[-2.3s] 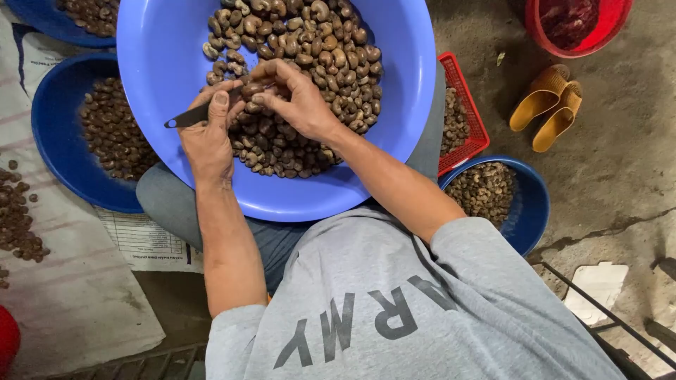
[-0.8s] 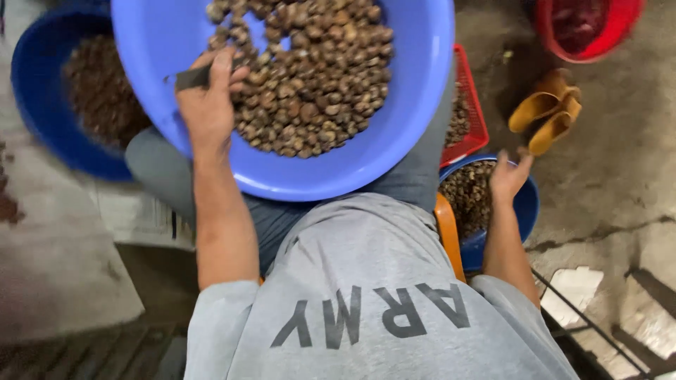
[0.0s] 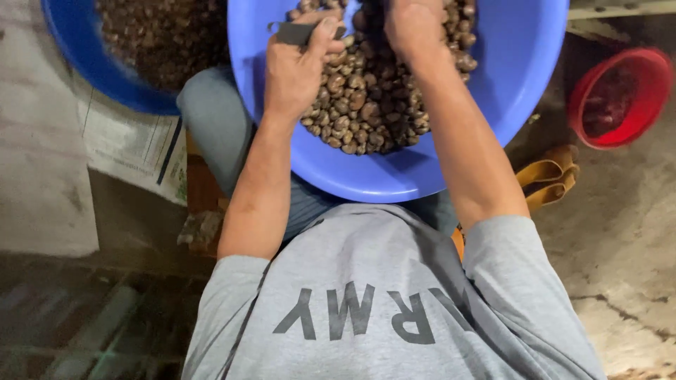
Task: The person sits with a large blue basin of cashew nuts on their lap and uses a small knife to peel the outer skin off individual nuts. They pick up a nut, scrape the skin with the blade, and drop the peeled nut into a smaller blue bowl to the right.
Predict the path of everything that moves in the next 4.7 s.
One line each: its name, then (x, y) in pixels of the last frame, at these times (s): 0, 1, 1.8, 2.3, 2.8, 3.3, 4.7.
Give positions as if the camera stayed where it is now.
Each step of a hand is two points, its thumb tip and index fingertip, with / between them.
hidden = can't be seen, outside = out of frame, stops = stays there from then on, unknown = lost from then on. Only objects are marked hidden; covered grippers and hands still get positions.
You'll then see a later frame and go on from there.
small dark knife: (304, 34) (320, 40) (320, 41) (313, 40) (312, 38) (310, 37) (318, 36)
left hand: (329, 29)/(335, 15) (350, 27)/(356, 25) (352, 30)/(360, 29) (341, 26)/(349, 27) (339, 26)/(347, 30) (342, 24)/(348, 30) (346, 24)/(354, 25)

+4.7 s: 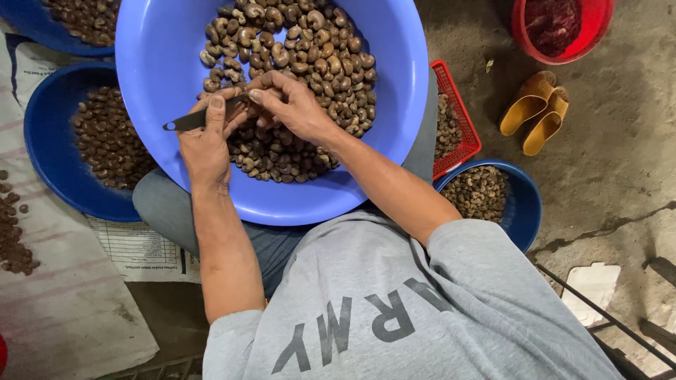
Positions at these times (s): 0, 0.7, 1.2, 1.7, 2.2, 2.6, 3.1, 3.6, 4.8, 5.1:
right hand: (258, 93)/(250, 89) (256, 98)/(256, 99) (253, 97)/(255, 103) (253, 98)/(255, 101) (251, 102)/(250, 97) stops

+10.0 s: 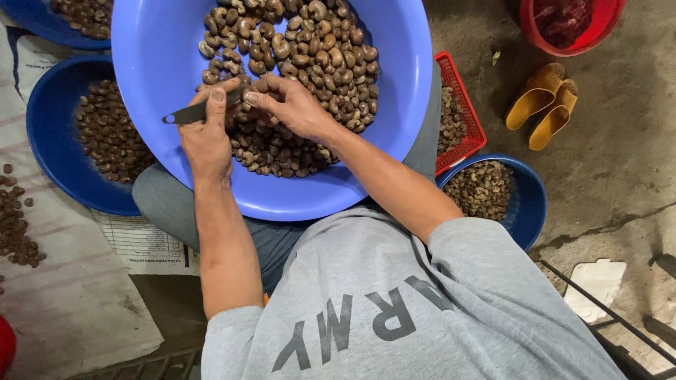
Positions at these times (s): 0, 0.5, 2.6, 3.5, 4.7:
small dark knife: (199, 111) (198, 112) (166, 115) (198, 116) (195, 119)
left hand: (214, 91)/(230, 85) (214, 91)/(229, 83) (180, 99)/(176, 82) (219, 98)/(222, 84) (218, 101)/(217, 89)
right hand: (251, 94)/(251, 97) (251, 96)/(250, 96) (246, 63)/(243, 56) (247, 86)/(242, 84) (417, 65)/(421, 47)

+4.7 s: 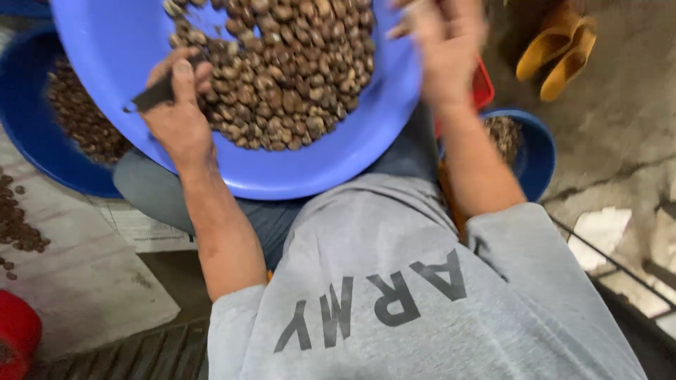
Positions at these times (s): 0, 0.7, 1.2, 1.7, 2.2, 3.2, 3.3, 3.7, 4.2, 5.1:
small dark knife: (161, 92) (166, 94) (151, 91) (150, 92) (152, 83) (148, 84) (154, 85) (149, 85) (147, 86) (156, 84)
left hand: (183, 69)/(182, 54) (184, 73)/(182, 60) (170, 74)/(186, 66) (164, 69)/(162, 52) (171, 58)/(174, 45) (175, 62)/(177, 49) (179, 63)/(180, 50) (172, 61)/(174, 47) (169, 60)/(172, 47) (183, 59)/(186, 47)
right hand: (414, 8)/outside (500, 133)/(510, 136) unknown

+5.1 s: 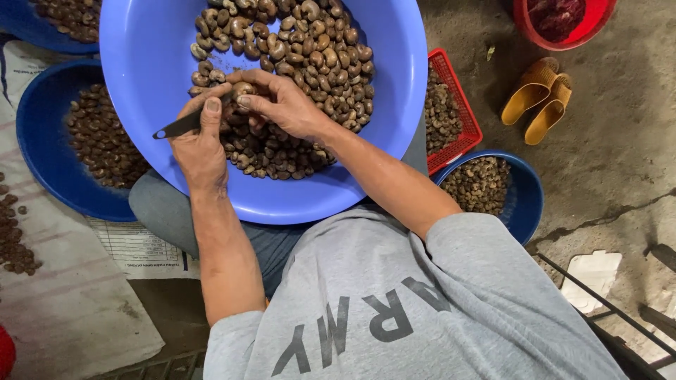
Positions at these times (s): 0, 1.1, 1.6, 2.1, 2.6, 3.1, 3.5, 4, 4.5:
small dark knife: (191, 121) (178, 121) (173, 126) (185, 116) (198, 112) (209, 115) (203, 114) (196, 114) (203, 114)
cashew nut: hidden hidden hidden hidden (258, 71) (246, 94) stops
left hand: (218, 102)/(220, 91) (201, 105)/(200, 92) (192, 107)/(200, 96) (199, 103)/(197, 88) (220, 94)/(220, 82) (234, 99)/(233, 86) (226, 95)/(225, 82) (218, 93)/(220, 82) (230, 97)/(230, 87)
right hand: (242, 103)/(231, 78) (487, 137)/(488, 134) (479, 115)/(502, 100) (291, 38)/(298, 35) (262, 76)/(255, 65) (255, 93)/(246, 81) (254, 90)/(245, 81) (255, 91)/(249, 80) (256, 97)/(247, 75)

